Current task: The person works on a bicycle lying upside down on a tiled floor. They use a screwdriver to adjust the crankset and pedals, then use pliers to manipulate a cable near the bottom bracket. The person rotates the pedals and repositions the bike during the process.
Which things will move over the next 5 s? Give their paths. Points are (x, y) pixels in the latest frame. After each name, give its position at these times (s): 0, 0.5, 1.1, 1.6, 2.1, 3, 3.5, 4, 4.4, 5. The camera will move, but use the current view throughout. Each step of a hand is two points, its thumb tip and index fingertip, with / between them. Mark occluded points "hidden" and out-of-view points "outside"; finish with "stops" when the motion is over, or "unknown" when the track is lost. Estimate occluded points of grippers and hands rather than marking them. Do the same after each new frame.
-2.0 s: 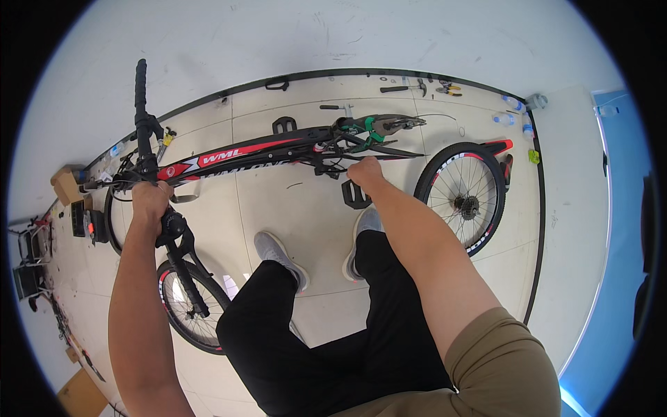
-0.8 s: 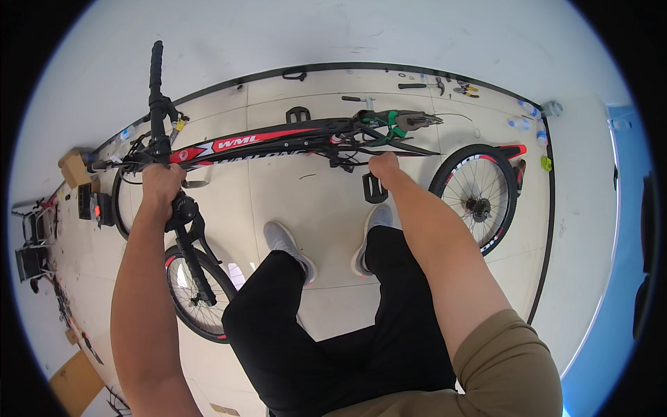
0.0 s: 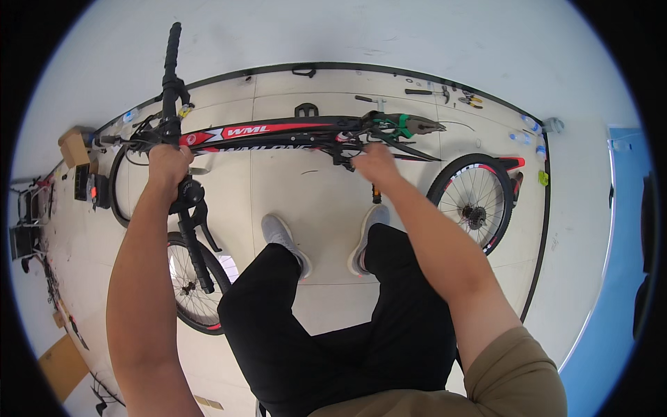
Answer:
black and red bicycle frame: (287, 133) (293, 133) (282, 136) (272, 137) (282, 131) (283, 134) (302, 130) (303, 127) (310, 128) (296, 133)
left hand: (188, 151)/(188, 163) (185, 158)/(183, 162) (180, 159)/(175, 164) (176, 164)/(171, 167) (186, 152)/(183, 161) (186, 157)/(185, 162) (188, 159)/(183, 162) (261, 163)/(238, 138) (298, 118)/(308, 123) (309, 110)/(315, 116)
right hand: (357, 160)/(363, 157) (282, 234)/(277, 225) (312, 227)/(303, 219) (359, 206)/(353, 200) (349, 208)/(344, 204) (395, 148)/(395, 139) (376, 121)/(382, 117) (375, 115)/(376, 124) (380, 126)/(386, 118) (391, 169)/(400, 165)

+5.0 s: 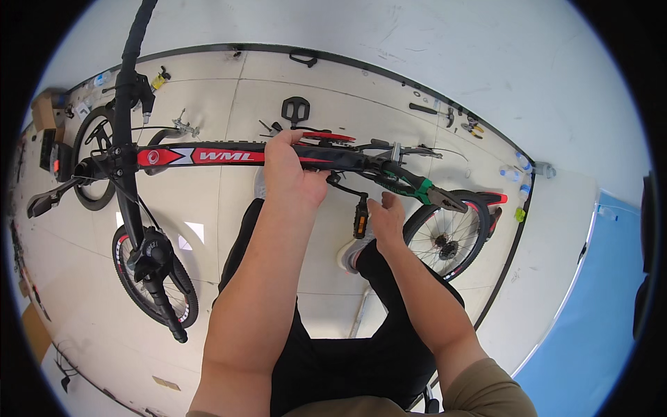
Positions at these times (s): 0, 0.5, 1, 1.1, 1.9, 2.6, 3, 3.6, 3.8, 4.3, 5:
right hand: (372, 200)/(382, 194) (359, 201)/(360, 203) (379, 216)/(394, 207) (378, 220)/(396, 217) (372, 218)/(369, 220) (372, 221)/(358, 223) (357, 226)/(367, 220) (350, 228)/(379, 219) (360, 225)/(366, 218) (378, 221)/(365, 225) (371, 223)/(358, 224)

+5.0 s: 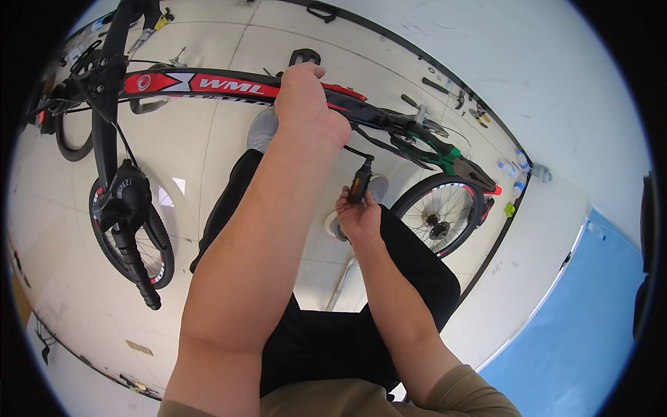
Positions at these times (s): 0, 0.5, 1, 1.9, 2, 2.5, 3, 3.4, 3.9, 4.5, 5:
right hand: (368, 189)/(355, 188) (358, 189)/(366, 182) (368, 190)/(371, 192) (348, 188)/(361, 184) (361, 187)/(360, 185) (365, 187)/(370, 186) (370, 189)/(359, 186) (348, 188)/(375, 185) (367, 191)/(360, 184) (362, 188)/(374, 189) (371, 188)/(361, 187)

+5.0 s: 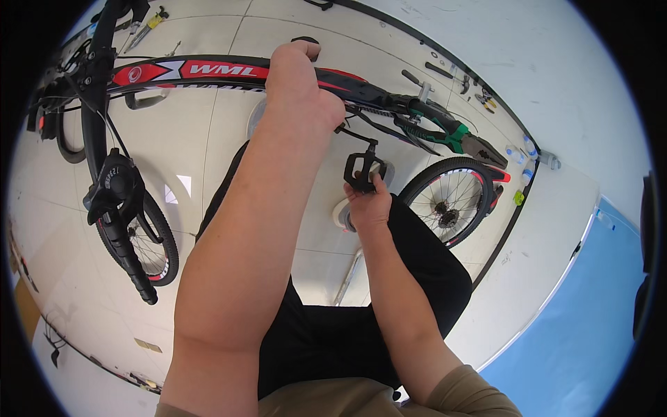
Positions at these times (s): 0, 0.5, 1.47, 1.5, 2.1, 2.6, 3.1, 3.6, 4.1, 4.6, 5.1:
black and red bicycle frame: (270, 74) (271, 73) (272, 74) (271, 74) (270, 74) (269, 79) (280, 82) (270, 90) (272, 84) stops
black pedal with orange reflectors: (364, 172) (366, 169) (367, 169) (368, 169) (332, 196) (325, 172) stops
left hand: (316, 47)/(315, 57) (317, 48)/(316, 56) (317, 45)/(317, 54) (316, 46)/(316, 55) (315, 46)/(315, 54) (309, 53)/(310, 64) (306, 57)/(316, 63) (289, 70)/(287, 72) (284, 66)/(288, 70) (292, 67)/(292, 71) (295, 65)/(292, 69)
right hand: (378, 175)/(368, 174) (354, 172)/(379, 165) (357, 171)/(377, 167) (357, 172)/(375, 167) (341, 191)/(335, 192) (323, 201)/(324, 198) (316, 178)/(314, 169) (271, 188)/(280, 181) (332, 163)/(352, 135) (345, 168)/(358, 151) (335, 156)/(354, 129)

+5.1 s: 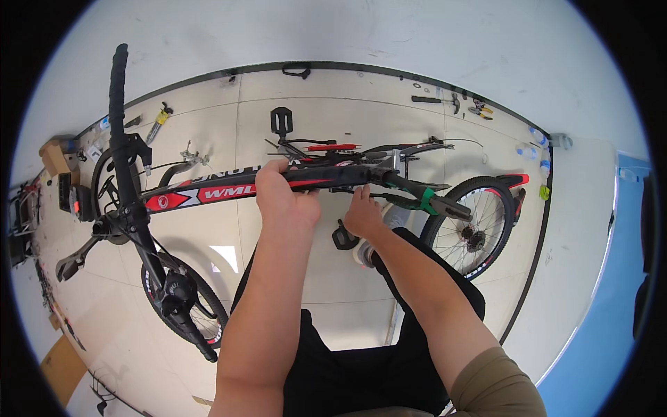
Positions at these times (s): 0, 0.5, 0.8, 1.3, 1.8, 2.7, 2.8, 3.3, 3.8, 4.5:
black and red bicycle frame: (273, 181) (272, 181) (267, 183) (269, 183) (275, 189) (274, 195) (270, 196) (270, 194) (272, 194) (278, 193)
left hand: (284, 161)/(285, 163) (285, 164)/(282, 165) (280, 165)/(279, 165) (285, 166)/(296, 164) (298, 179)/(304, 174) (294, 178)/(300, 177) (287, 180)/(295, 178) (294, 177)/(299, 176) (295, 180)/(297, 178) (297, 172)/(302, 171)
right hand: (351, 214)/(363, 186) (349, 211)/(355, 188) (344, 210)/(348, 192) (332, 198)/(339, 173) (336, 203)/(336, 181) (343, 204)/(341, 187) (349, 209)/(352, 193) (340, 257)/(336, 236) (335, 269)/(335, 264) (348, 187)/(334, 191)

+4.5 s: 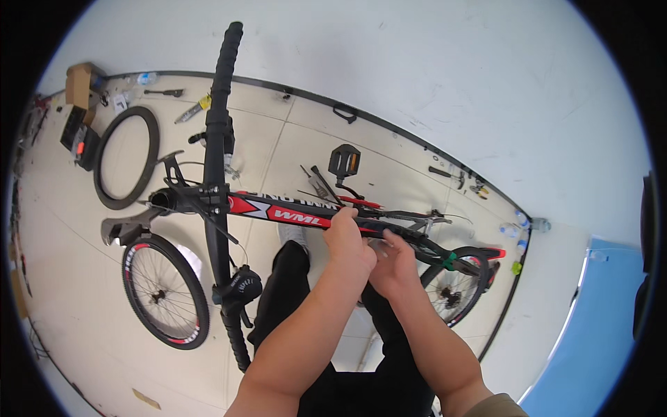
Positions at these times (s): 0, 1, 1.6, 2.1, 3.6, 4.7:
black pedal with orange reflectors: (344, 162) (322, 157) (317, 158) (322, 157) (320, 157) (329, 155)
left hand: (354, 207)/(353, 208) (321, 180)/(306, 162) (316, 179)/(308, 164) (322, 178)/(317, 167) (321, 180)/(313, 163) (330, 178)/(325, 172)
right hand: (388, 231)/(373, 232) (354, 214)/(346, 216) (343, 217)/(335, 222) (349, 213)/(334, 220) (348, 212)/(330, 225) (354, 212)/(335, 231)

